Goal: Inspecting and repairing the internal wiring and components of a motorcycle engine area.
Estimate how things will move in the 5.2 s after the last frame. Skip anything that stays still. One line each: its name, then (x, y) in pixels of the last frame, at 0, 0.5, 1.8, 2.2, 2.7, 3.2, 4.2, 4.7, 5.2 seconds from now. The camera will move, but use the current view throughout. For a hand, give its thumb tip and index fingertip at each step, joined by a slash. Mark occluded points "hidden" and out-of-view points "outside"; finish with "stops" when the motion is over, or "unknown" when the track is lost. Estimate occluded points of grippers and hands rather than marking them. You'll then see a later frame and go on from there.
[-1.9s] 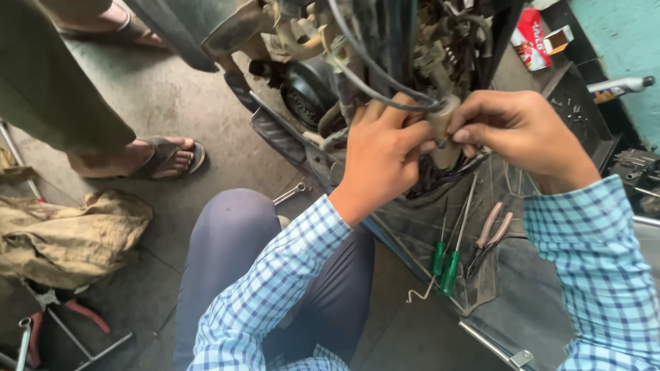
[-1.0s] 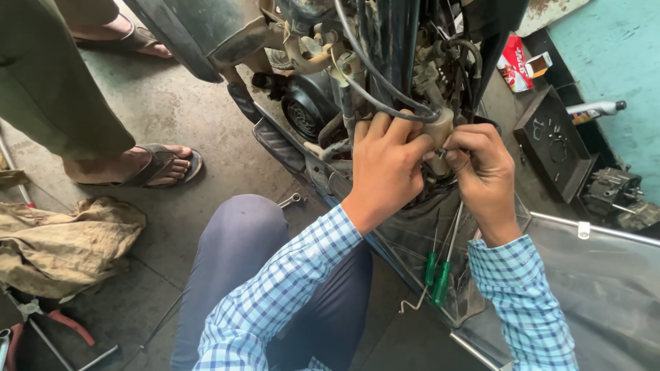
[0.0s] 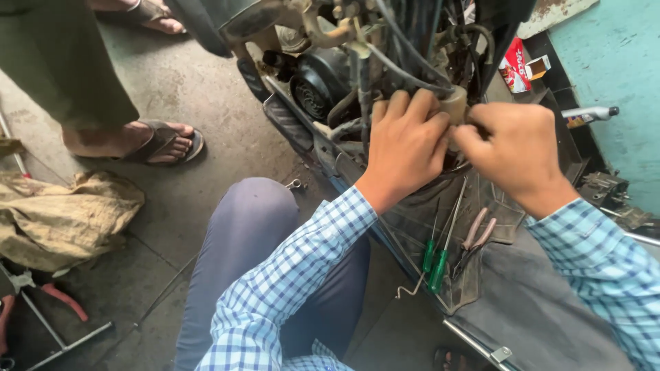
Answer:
beige plastic engine component with hoses: (454, 107) hidden (493, 137) (491, 139) (474, 151) hidden hidden (513, 186) (514, 188)
left hand: (444, 135)/(440, 129) (453, 131)/(465, 111) (475, 145)/(493, 153) (479, 145)/(490, 139) (467, 159)/(482, 139) (469, 158)/(500, 139) (524, 158)/(561, 147) (491, 178)/(517, 174) (508, 171)/(524, 164)
right hand: (460, 128)/(477, 135) (479, 141)/(480, 148) (487, 161)/(500, 175) (491, 163)/(503, 173) (486, 156)/(486, 154) (481, 160)/(483, 164) (505, 172)/(515, 174) (480, 191)/(488, 204) (483, 188)/(480, 195)

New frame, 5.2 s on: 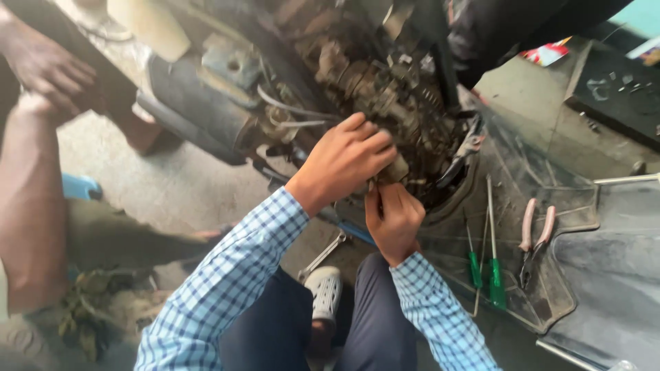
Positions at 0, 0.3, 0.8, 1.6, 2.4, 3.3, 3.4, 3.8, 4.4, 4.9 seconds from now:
beige plastic engine component with hoses: (394, 168) (393, 163) (393, 157) (396, 151) (324, 134) (330, 137) (330, 137) (328, 141) (323, 136) (320, 137)
left hand: (375, 161)/(384, 148) (371, 165)/(383, 151) (370, 167)/(383, 156) (377, 163)/(387, 151) (341, 169)/(324, 145) (336, 170)/(327, 165) (333, 171)/(326, 165) (323, 178)/(326, 166) (323, 168)/(315, 161) (332, 165)/(317, 156)
right hand: (371, 184)/(377, 189) (381, 176)/(368, 183) (389, 171)/(377, 179) (403, 165)/(397, 177) (350, 159)/(342, 136) (352, 158)/(342, 143) (350, 156)/(341, 144) (348, 156)/(341, 145) (349, 133)/(351, 139) (338, 138)/(340, 138)

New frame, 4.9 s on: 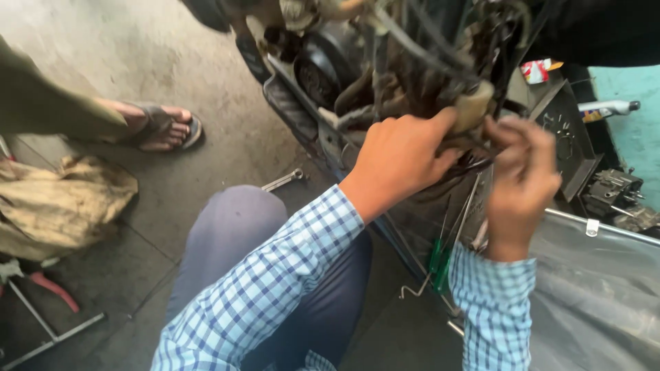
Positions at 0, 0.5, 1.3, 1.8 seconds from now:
beige plastic engine component with hoses: (471, 108) (485, 114) (495, 123) (498, 147)
left hand: (457, 149)/(446, 126) (471, 153)/(481, 138) (478, 160)/(493, 140) (488, 183)/(485, 163)
right hand: (514, 135)/(500, 130) (492, 145)/(499, 149) (499, 167)/(507, 168) (491, 179)/(508, 161)

